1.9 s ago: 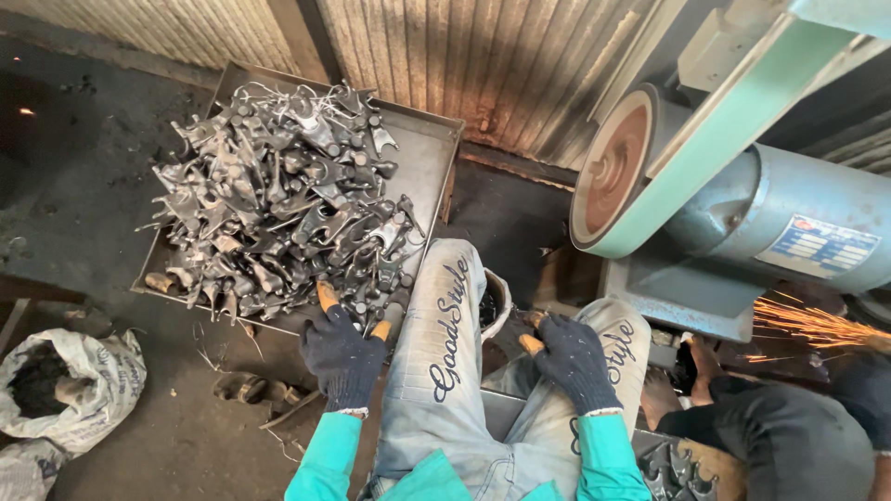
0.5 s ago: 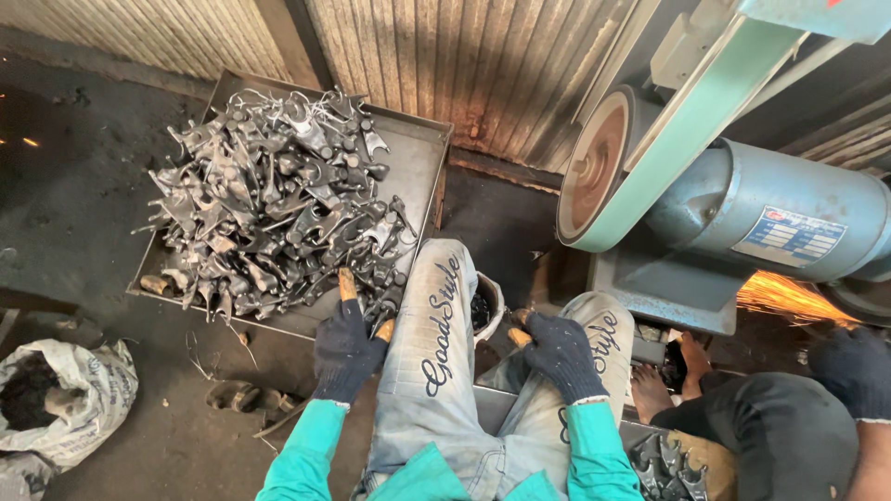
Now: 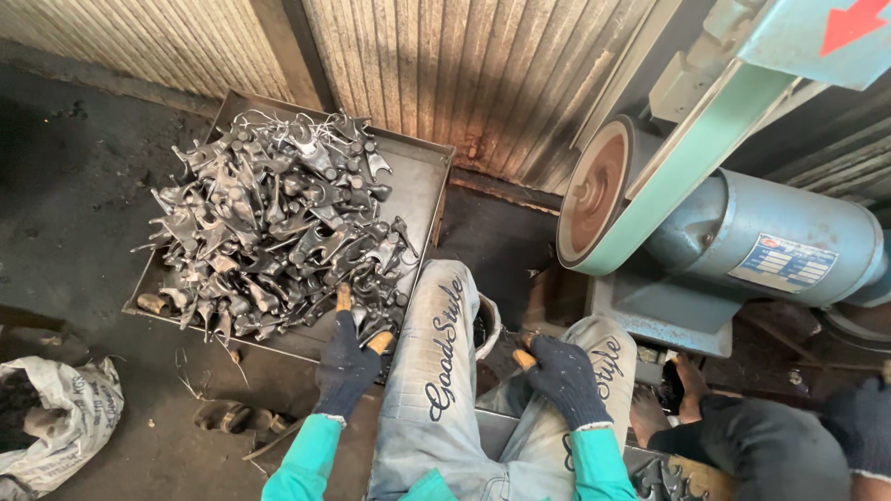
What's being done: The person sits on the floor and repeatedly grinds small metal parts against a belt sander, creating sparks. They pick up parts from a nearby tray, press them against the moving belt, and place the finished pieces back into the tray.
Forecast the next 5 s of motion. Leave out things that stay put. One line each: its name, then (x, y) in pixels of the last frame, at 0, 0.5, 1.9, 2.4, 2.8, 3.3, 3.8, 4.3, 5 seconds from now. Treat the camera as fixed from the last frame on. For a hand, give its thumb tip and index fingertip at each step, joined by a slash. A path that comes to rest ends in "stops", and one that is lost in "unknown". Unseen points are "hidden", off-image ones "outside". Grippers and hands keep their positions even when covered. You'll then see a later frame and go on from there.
small forked metal part: hidden hidden (495, 375) (530, 385) (543, 389) (553, 357) (554, 359) (552, 362) (541, 357)
left hand: (387, 336)/(341, 290) (317, 225)/(288, 183) (493, 394)/(482, 344) (522, 407)/(516, 361) (534, 406)/(531, 359) (551, 365)/(544, 322) (536, 346)/(534, 319) (532, 345)/(533, 322) (532, 369)/(538, 327)
right hand: (518, 354)/(525, 340) (518, 355)/(525, 340) (515, 392)/(508, 365) (545, 402)/(543, 378) (548, 408)/(550, 390) (556, 379)/(548, 365) (564, 392)/(548, 368) (567, 408)/(545, 371) (544, 384)/(543, 357)

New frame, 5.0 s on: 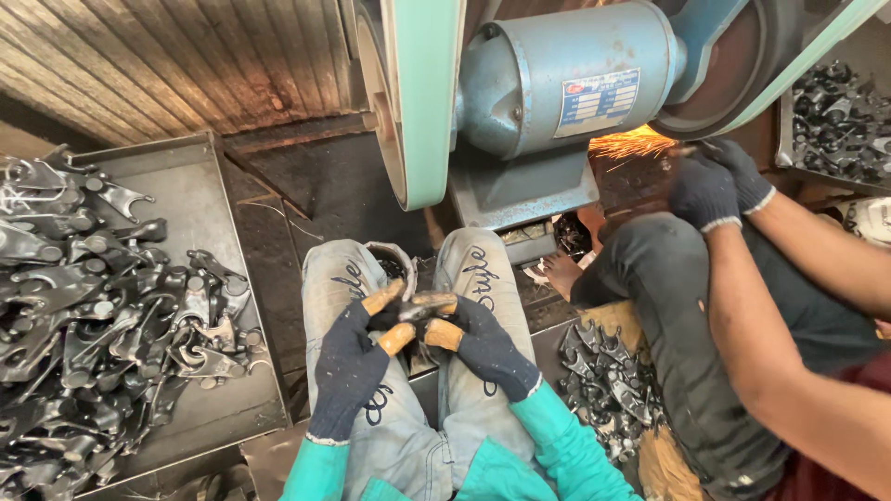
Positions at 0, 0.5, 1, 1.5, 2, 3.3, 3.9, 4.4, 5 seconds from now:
small forked metal part: (415, 312) (416, 319) (427, 311) (419, 314) (432, 318) hidden hidden hidden hidden
left hand: (408, 333)/(394, 287) (409, 341)/(394, 295) (407, 324)/(401, 287) (408, 338)/(388, 291) (428, 350)/(410, 291) (251, 497)/(202, 480) outside (214, 419)/(172, 415) (243, 362)/(153, 377)
right hand: (432, 334)/(421, 306) (430, 330)/(421, 308) (442, 332)/(431, 323) (433, 328)/(422, 301) (444, 335)/(434, 317) (390, 308)/(381, 302) (398, 315)/(387, 311) (422, 324)/(407, 321) (416, 334)/(402, 329)

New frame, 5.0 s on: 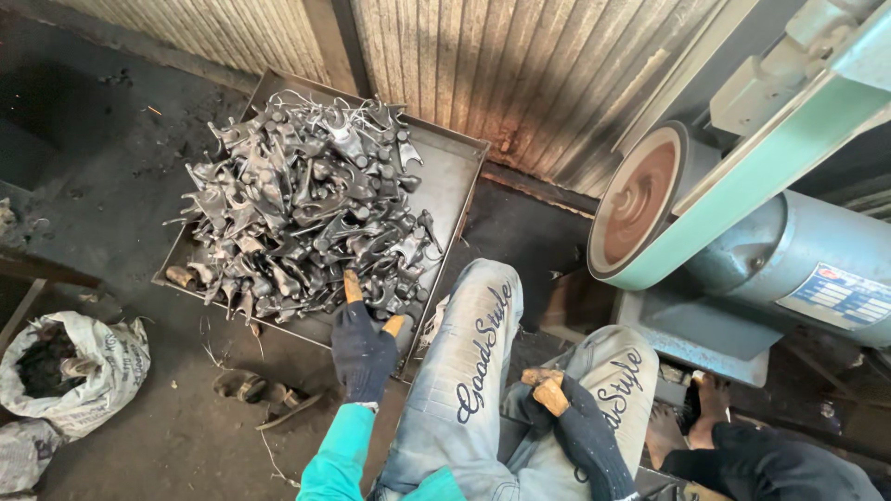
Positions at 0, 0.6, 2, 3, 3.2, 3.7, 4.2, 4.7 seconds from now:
shiny forked metal part: hidden hidden (539, 405) (583, 317) (590, 301) (585, 292) stops
left hand: (402, 316)/(349, 284) (371, 323)/(327, 290) (526, 425)/(517, 361) (573, 333)/(568, 312) (580, 308)/(575, 297) (578, 292)/(563, 303) (575, 292)/(575, 302) (570, 291)/(562, 303)
right hand: (542, 390)/(527, 378) (541, 392)/(525, 380) (556, 417)/(569, 379) (588, 332)/(578, 328) (595, 314)/(585, 312) (593, 303)/(585, 297) (588, 310)/(581, 297) (581, 313)/(576, 297)

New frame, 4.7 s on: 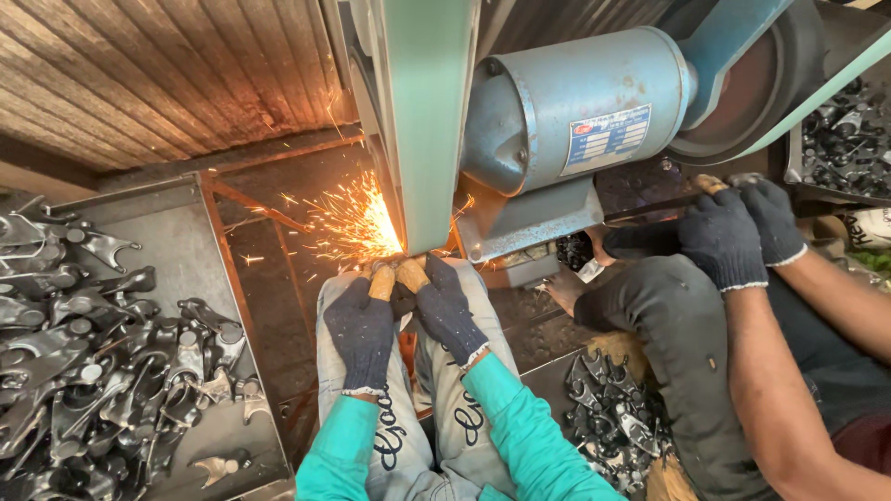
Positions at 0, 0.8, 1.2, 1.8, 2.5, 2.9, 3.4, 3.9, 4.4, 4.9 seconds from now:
shiny forked metal part: (397, 260) (386, 261) (382, 263) (380, 320) (400, 306) (401, 288) (406, 261) (398, 260) (386, 262) (384, 273)
left hand: (385, 274)/(389, 286) (373, 278)/(369, 273) (368, 287)/(362, 280) (365, 355)/(342, 310) (388, 341)/(371, 292) (399, 313)/(395, 289) (400, 275)/(394, 269) (386, 275)/(382, 291) (374, 279)/(376, 289) (371, 300)/(365, 280)
right hand: (414, 278)/(402, 265) (408, 282)/(399, 266) (402, 286)/(395, 271) (423, 334)/(404, 326) (422, 320)/(419, 324) (421, 300)/(415, 305) (419, 266)/(415, 270) (410, 277)/(400, 266) (399, 281)/(387, 267) (391, 292)/(382, 281)

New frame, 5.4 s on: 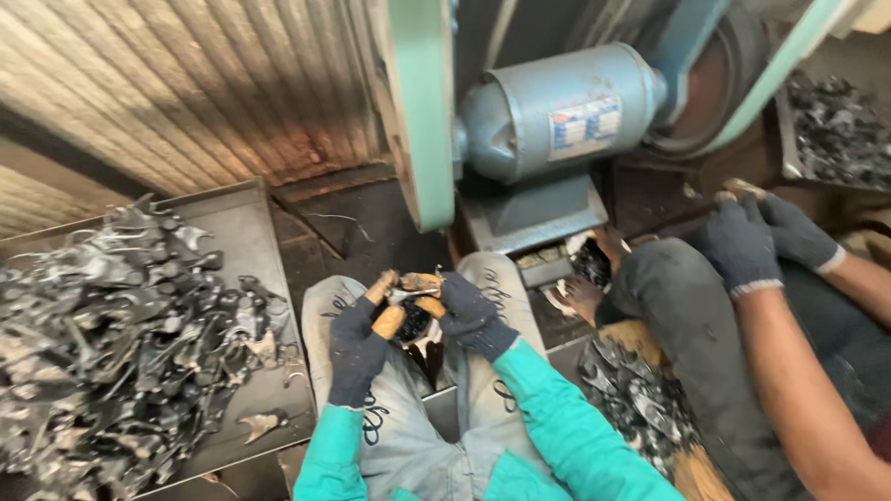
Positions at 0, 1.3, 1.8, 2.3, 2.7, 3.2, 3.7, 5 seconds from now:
shiny forked metal part: (411, 294) hidden hidden (264, 305) stops
dark forked metal part: (263, 296) hidden (286, 284) (422, 286) (416, 265) (427, 245) (419, 246) (404, 281)
left hand: (393, 310)/(383, 277) (262, 276)/(247, 268) (282, 304)/(259, 272) (415, 310)/(387, 267) (410, 277)/(400, 261) (418, 247)/(416, 257) (407, 247)/(406, 264) (387, 298)/(365, 268)
right hand: (420, 302)/(411, 280) (418, 306)/(419, 290) (411, 314)/(407, 290) (428, 298)/(418, 290) (430, 270)/(424, 268) (434, 244)/(429, 243) (426, 248)/(419, 246) (437, 284)/(425, 269)

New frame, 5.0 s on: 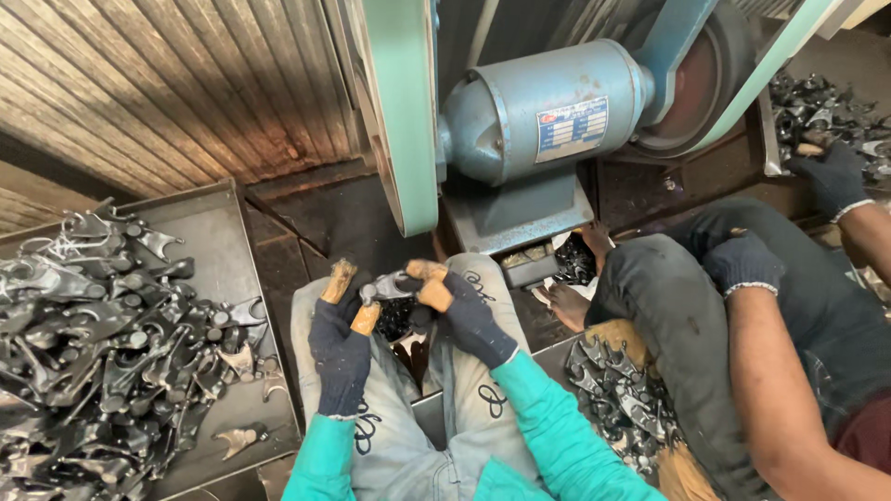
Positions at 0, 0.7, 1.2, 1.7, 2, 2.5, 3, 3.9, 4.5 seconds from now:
dark forked metal part: (388, 287) (412, 258) (405, 244) (398, 247) (393, 246) (385, 247) (383, 273) hidden hidden
left hand: (371, 306)/(348, 275) (403, 276)/(393, 257) (396, 255)/(393, 265) (388, 254)/(385, 274) (383, 256)/(382, 279) (374, 257)/(369, 270) (373, 284)/(359, 260) (258, 336)/(241, 295) (409, 326)/(391, 289)
right hand: (423, 291)/(411, 275) (421, 270)/(415, 270) (412, 252)/(405, 242) (413, 265)/(403, 253) (409, 269)/(397, 254) (397, 263)/(389, 258) (396, 287)/(394, 265) (406, 301)/(407, 275) (423, 311)/(413, 306)

